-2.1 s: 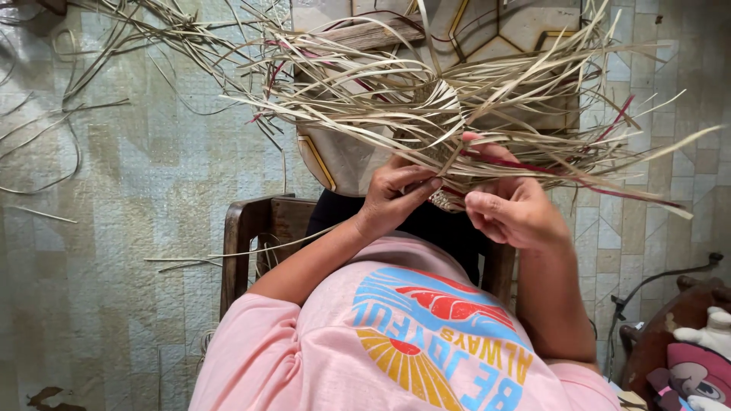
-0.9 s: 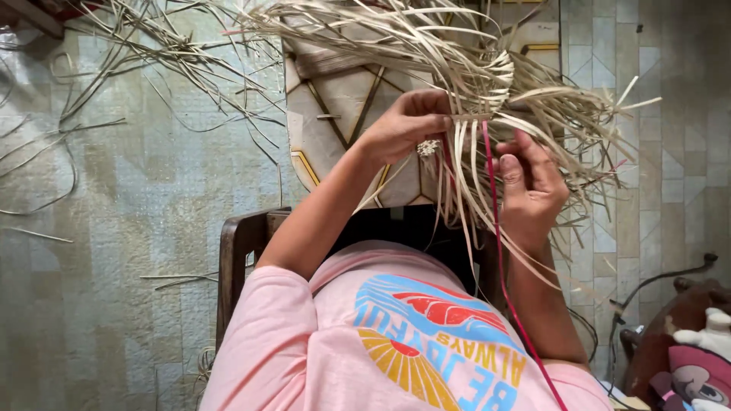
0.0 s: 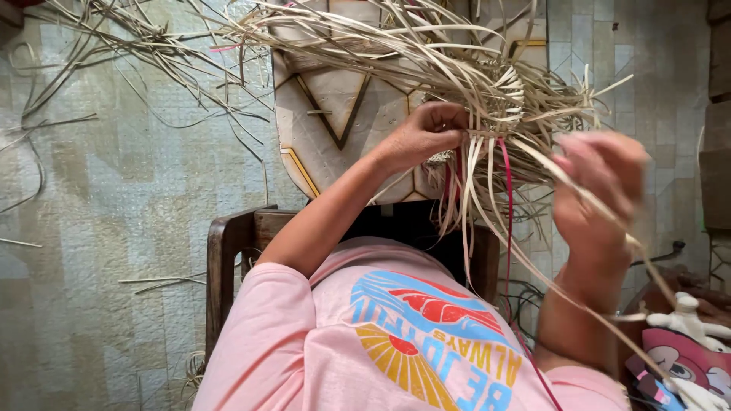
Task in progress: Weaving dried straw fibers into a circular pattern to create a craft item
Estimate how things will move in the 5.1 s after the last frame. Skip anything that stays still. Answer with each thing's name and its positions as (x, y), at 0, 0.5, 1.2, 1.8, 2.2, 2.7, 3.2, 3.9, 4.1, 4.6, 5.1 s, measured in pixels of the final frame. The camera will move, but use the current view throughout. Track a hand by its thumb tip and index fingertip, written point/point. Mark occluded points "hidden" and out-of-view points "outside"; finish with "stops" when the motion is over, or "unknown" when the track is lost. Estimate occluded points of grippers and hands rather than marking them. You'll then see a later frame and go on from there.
woven straw craft piece with loose strands: (482, 120) (482, 124) (484, 128) (483, 129) (479, 129) (474, 137) (473, 143) (462, 153) stops
left hand: (465, 137)/(458, 141) (469, 148)/(471, 152) (493, 151)/(497, 150) (486, 147)/(490, 138) (482, 155)/(477, 152) (480, 151)/(479, 147) (476, 149)/(476, 141) (474, 177)/(465, 171) (470, 172)/(470, 167) (468, 162)/(471, 157) (463, 154)/(464, 154)
right hand: (552, 159)/(564, 146) (492, 146)/(494, 136) (511, 170)/(498, 163) (502, 132)/(501, 131) (482, 120)/(486, 127) (481, 144)/(486, 142) (472, 139)/(479, 133) (445, 123)/(457, 119) (457, 124)/(454, 120) (476, 184)/(476, 181) (474, 162)/(469, 163)

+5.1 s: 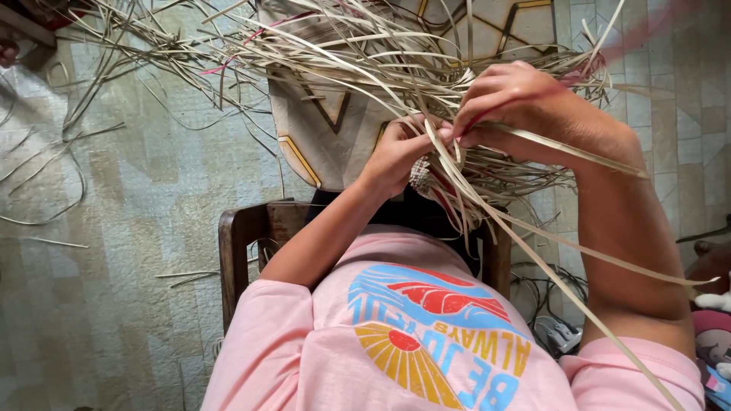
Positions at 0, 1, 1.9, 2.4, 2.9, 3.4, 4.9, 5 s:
woven straw craft piece with loose strands: (450, 135) (448, 136) (444, 145) (440, 147) (440, 138) (445, 140) (453, 129) (454, 129)
left hand: (451, 134)/(454, 134) (453, 144)/(455, 136) (446, 152)/(444, 143) (448, 163)/(442, 152) (442, 156)/(439, 145) (450, 148)/(450, 146) (464, 123)/(459, 117) (461, 114)/(452, 110)
right hand: (454, 140)/(451, 141) (453, 129)/(457, 129) (436, 124)/(442, 128) (433, 127)/(435, 126) (446, 162)/(451, 163) (456, 152)/(461, 145) unknown

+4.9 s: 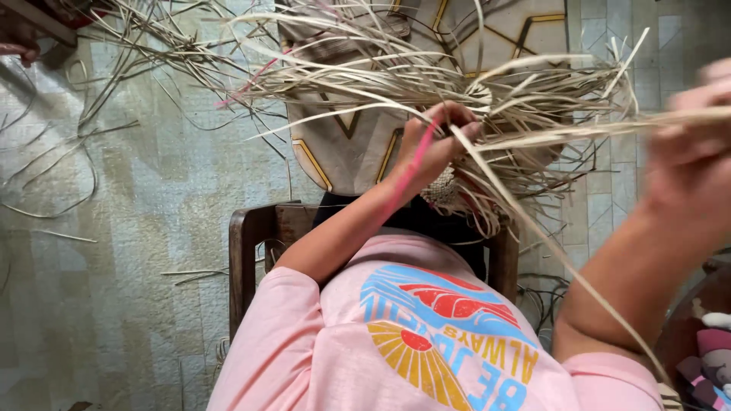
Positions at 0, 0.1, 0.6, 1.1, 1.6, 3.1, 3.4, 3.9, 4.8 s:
woven straw craft piece with loose strands: (468, 135) (468, 135) (476, 131) (461, 134) (514, 107) (487, 117) (485, 120) stops
left hand: (479, 129)/(474, 124) (477, 121)/(468, 116) (496, 122)/(486, 115) (345, 87)/(358, 95) (535, 124)/(518, 125) (480, 138)/(482, 138) (480, 151)/(482, 148) (465, 150)/(472, 154) (481, 149)/(482, 147)

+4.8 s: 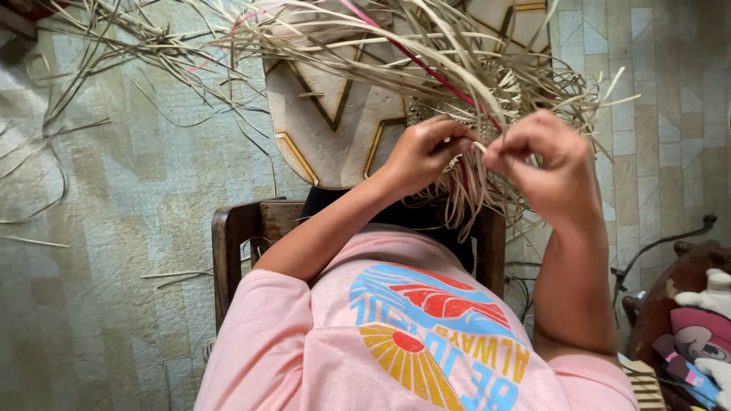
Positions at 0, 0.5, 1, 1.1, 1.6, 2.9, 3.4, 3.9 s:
left hand: (470, 141)/(471, 138) (469, 146)/(469, 139) (450, 135)/(461, 142) (459, 142)/(467, 141) (473, 150)/(469, 148) (466, 145)/(467, 144) (466, 146)/(470, 135) (468, 158)/(471, 153)
right hand: (479, 157)/(487, 151) (523, 163)/(545, 170) (469, 179)/(493, 174) (468, 180)/(491, 174) (470, 128)/(476, 142) (608, 129)/(711, 105) (471, 159)/(472, 162) (477, 144)/(479, 147)

